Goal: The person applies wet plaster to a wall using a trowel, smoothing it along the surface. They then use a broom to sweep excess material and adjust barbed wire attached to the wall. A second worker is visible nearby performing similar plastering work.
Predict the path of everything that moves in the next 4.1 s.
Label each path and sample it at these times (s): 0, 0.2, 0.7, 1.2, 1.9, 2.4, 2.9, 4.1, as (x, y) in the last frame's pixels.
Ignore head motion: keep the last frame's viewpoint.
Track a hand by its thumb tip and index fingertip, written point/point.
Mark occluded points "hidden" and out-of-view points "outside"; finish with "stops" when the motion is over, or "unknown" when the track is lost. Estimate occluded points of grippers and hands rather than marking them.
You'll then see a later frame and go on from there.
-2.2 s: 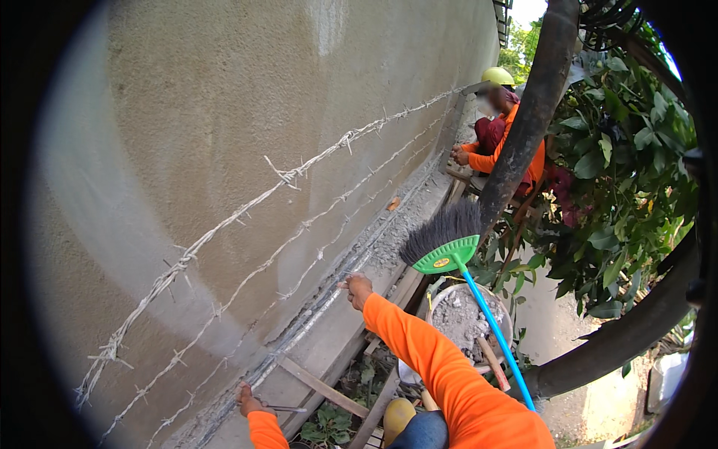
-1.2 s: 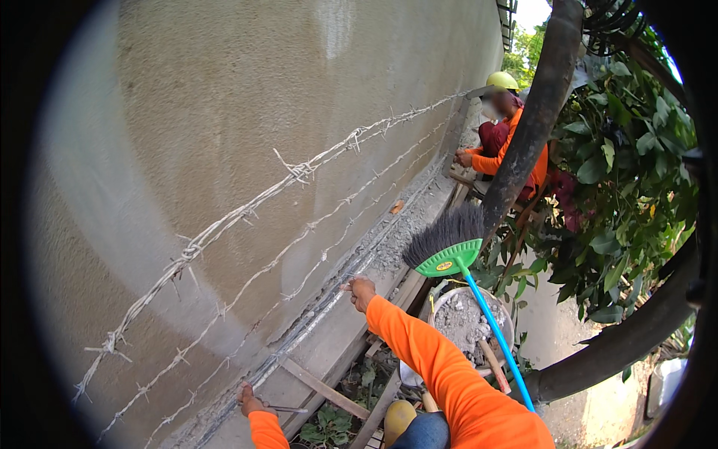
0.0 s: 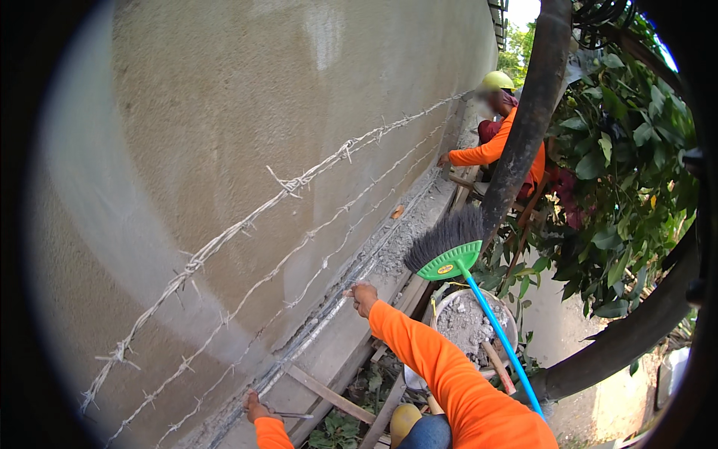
right hand: (354, 285)/(352, 284) (351, 285)/(353, 280) (346, 285)/(347, 283) (340, 288)/(342, 285) (342, 285)/(345, 285) (345, 287)/(345, 284) (351, 284)/(348, 284) (345, 333)/(342, 335)

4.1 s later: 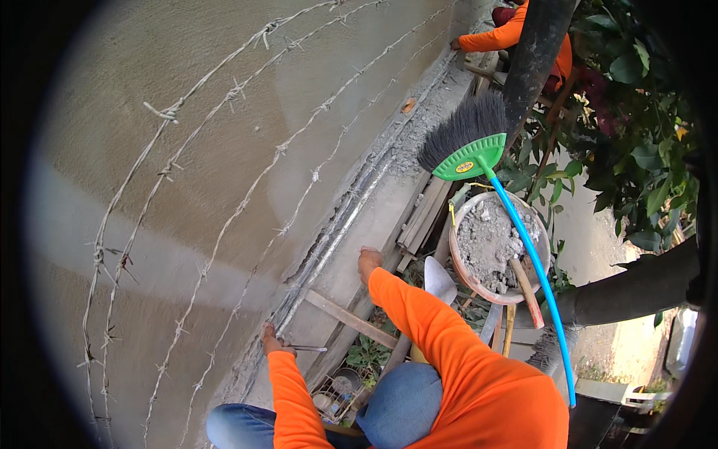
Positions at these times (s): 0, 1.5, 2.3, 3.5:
long thin metal rod: (352, 220) (358, 209) (348, 224) (339, 228)
small metal chisel: (305, 348) (312, 348) (319, 344) (393, 318)
left hand: (266, 324)/(267, 322) (277, 334)/(279, 330) (284, 331)/(285, 330) (352, 304)/(358, 303)
right hand: (363, 246)/(360, 248) (373, 218)/(376, 208) (375, 259)/(373, 255) (393, 262)/(388, 255)

